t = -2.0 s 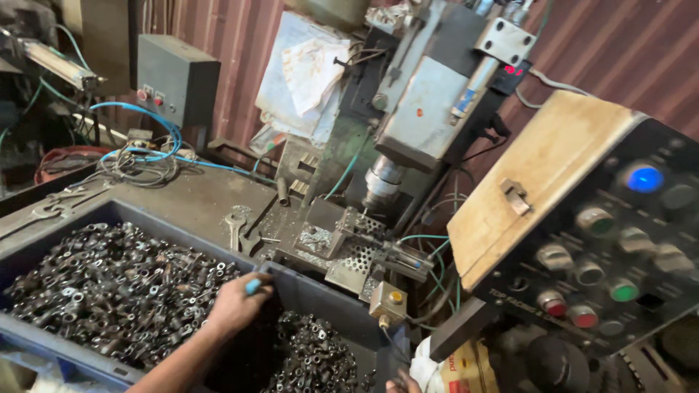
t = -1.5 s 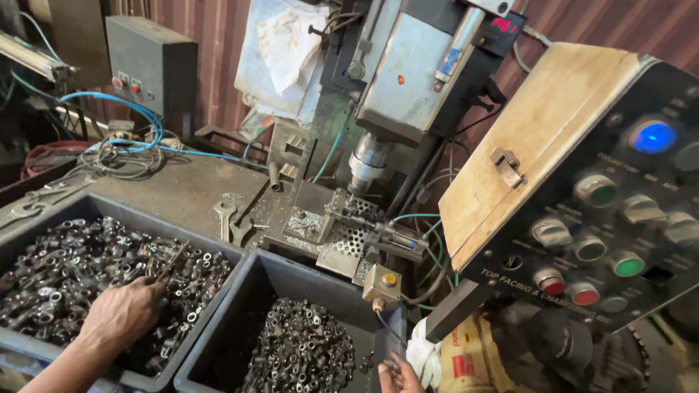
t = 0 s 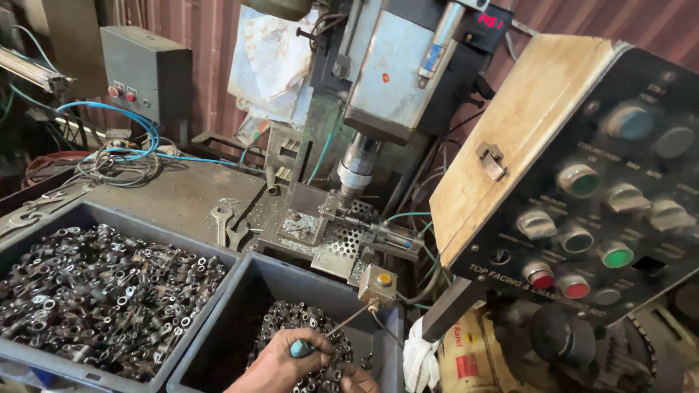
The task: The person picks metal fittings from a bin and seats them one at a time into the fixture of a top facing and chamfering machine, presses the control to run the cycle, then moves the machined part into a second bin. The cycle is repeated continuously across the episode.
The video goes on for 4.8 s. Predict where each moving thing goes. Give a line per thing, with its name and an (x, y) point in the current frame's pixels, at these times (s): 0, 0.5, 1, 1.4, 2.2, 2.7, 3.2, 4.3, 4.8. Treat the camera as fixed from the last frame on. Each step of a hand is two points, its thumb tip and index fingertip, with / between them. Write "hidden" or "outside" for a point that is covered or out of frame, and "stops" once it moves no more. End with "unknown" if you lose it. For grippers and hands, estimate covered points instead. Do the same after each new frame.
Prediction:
blue-handled metal pick tool: (321, 338) (327, 341) (264, 359) (285, 289) (326, 216) (307, 234) (331, 218) (278, 304) (276, 301)
small metal eye fitting: (334, 371) (338, 378) (371, 367) (411, 369) (401, 363) (405, 363) (404, 367) (357, 234) (348, 235)
left hand: (326, 362)/(328, 359) (331, 364)/(333, 362) (270, 367)/(283, 345) (278, 298)/(285, 281) (322, 226)/(315, 226) (298, 243)/(308, 234) (322, 229)/(318, 227) (267, 316)/(279, 296) (268, 314)/(279, 294)
right hand: (346, 374)/(332, 362) (336, 385)/(320, 373) (376, 367)/(370, 349) (415, 354)/(414, 342) (399, 351)/(393, 351) (402, 349)/(398, 344) (405, 348)/(403, 342) (376, 237)/(375, 236) (359, 248)/(364, 237)

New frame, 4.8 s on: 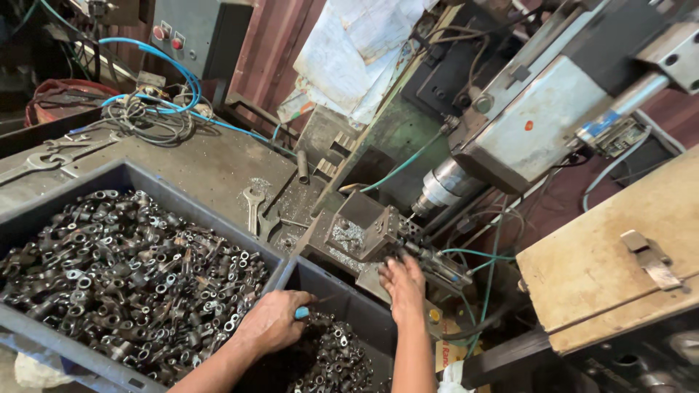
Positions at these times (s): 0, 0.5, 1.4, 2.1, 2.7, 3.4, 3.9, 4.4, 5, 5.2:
blue-handled metal pick tool: (309, 308) (305, 303) (302, 297) (302, 296) (278, 272) (230, 262) (227, 253) (226, 256) (335, 361) (378, 375)
small metal eye fitting: (393, 253) (387, 240) (403, 234) stops
small metal eye fitting: hidden hidden hidden hidden hidden hidden hidden hidden (353, 376) (375, 392)
left hand: (300, 321)/(312, 300) (296, 314)/(307, 294) (301, 310)/(307, 289) (295, 310)/(304, 290) (290, 280)/(290, 267) (209, 287)/(221, 273) (215, 275)/(220, 268) (212, 275)/(215, 272) (325, 369)/(324, 356) outside/(380, 386)
right hand: (392, 263)/(396, 252) (392, 249)/(393, 244) (412, 318)/(431, 298) outside (387, 379)/(399, 368) (389, 374)/(401, 363) (386, 365)/(400, 355) (390, 361)/(403, 351) (350, 361)/(351, 339) (353, 362)/(355, 341)

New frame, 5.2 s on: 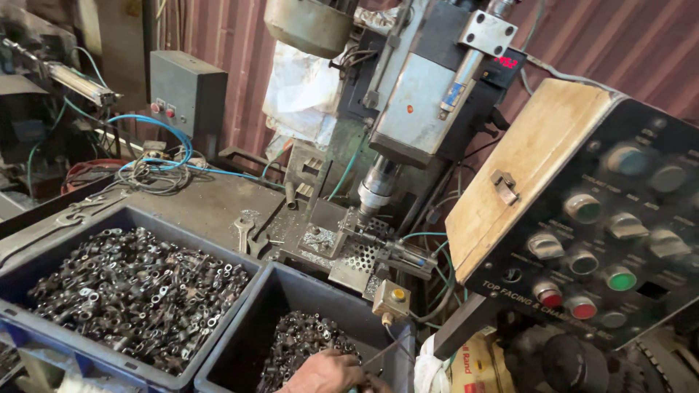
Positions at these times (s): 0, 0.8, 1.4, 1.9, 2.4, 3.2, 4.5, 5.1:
blue-handled metal pick tool: (363, 366) (357, 225) (285, 311) (295, 317) (295, 318) (290, 305) (178, 280) (171, 262)
small metal eye fitting: (366, 385) (406, 388) (410, 377) (367, 258) (368, 246) (363, 226) stops
left hand: (360, 384)/(366, 376) (345, 238)/(342, 239) (275, 319)/(284, 302) (285, 328)/(292, 311) (286, 327)/(294, 311) (290, 313)/(290, 300) (166, 300)/(178, 282) (167, 288)/(169, 271)
right hand: (352, 367)/(353, 348) (398, 371)/(400, 356) (413, 362)/(414, 351) (383, 264)/(384, 264) (383, 249)/(385, 247) (399, 322)/(416, 300) (395, 372)/(413, 354) (390, 367)/(401, 348)

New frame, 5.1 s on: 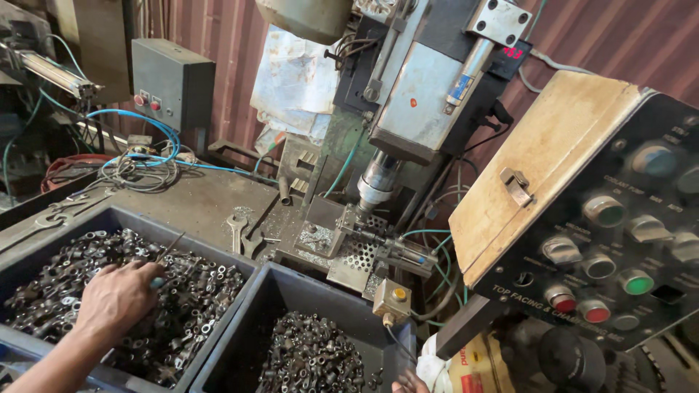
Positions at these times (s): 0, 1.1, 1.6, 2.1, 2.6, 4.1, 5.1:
blue-handled metal pick tool: (159, 264) (299, 323) (351, 231) (357, 232) (344, 228) (290, 319) (282, 298)
small metal eye fitting: hidden (407, 387) (405, 378) (403, 381) (406, 379) (369, 245) (360, 222)
left hand: (156, 291)/(157, 273) (293, 333)/(294, 321) (338, 233)/(332, 234) (343, 232)/(338, 236) (335, 239)/(333, 234) (286, 328)/(293, 312) (284, 307)/(285, 294)
right hand: (387, 365)/(399, 345) (390, 364)/(392, 357) (391, 369)/(391, 368) (392, 373)/(389, 375) (400, 367)/(395, 366) (385, 244)/(386, 244) (400, 336)/(422, 314)

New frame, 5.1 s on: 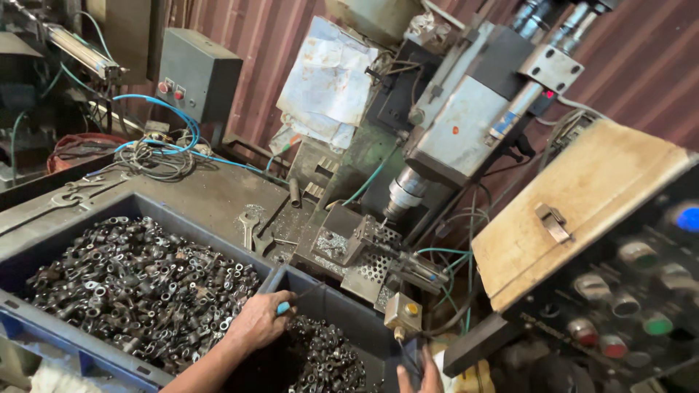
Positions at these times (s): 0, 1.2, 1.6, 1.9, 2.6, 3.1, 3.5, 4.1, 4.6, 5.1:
blue-handled metal pick tool: (292, 301) (207, 288) (207, 285) (217, 275) (323, 357) (320, 372) (316, 333) (370, 244) (363, 243) (361, 244)
small metal eye fitting: hidden hidden hidden hidden (351, 375) (365, 380) (421, 392) (410, 386) (406, 382) (401, 382)
left hand: (293, 311)/(293, 298) (195, 301)/(202, 298) (198, 300)/(194, 302) (203, 296)/(203, 294) (325, 361)/(325, 356) outside/(324, 380) (312, 348)/(318, 325) (356, 245)/(350, 247) (352, 249)/(353, 244) (354, 254)/(347, 253)
right hand: (400, 350)/(422, 330) (393, 377)/(410, 361) (393, 375)/(410, 360) (388, 373)/(406, 358) (362, 377)/(344, 359) (357, 378)/(355, 359) (408, 381)/(406, 366) (397, 380)/(399, 370) (401, 374)/(398, 370) (394, 374)/(389, 368)

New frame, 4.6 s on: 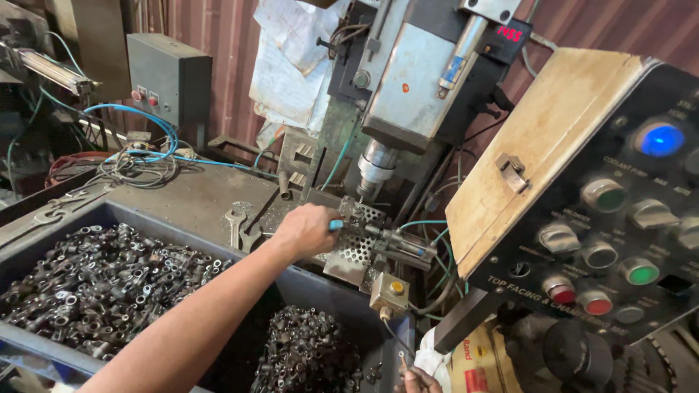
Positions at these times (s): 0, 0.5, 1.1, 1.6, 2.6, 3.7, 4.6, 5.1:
blue-handled metal pick tool: (344, 226) (346, 227) (287, 312) (292, 314) (288, 305) (187, 299) (190, 300) (341, 367)
small metal eye fitting: (404, 364) (399, 364) (383, 322) (369, 241) (358, 216) stops
small metal eye fitting: hidden hidden hidden hidden hidden hidden (203, 300) (354, 380)
left hand: (332, 234)/(334, 229) (339, 239)/(333, 238) (279, 324)/(282, 311) (284, 324)/(294, 309) (279, 316)/(286, 299) (187, 305)/(187, 299) (205, 305)/(206, 294) outside/(345, 381)
right hand: (406, 356)/(402, 352) (399, 357)/(394, 351) (401, 325)/(399, 318) (388, 243)/(391, 243) (402, 303)/(410, 288) (392, 362)/(412, 344) (380, 364)/(397, 346) (356, 373)/(347, 354)

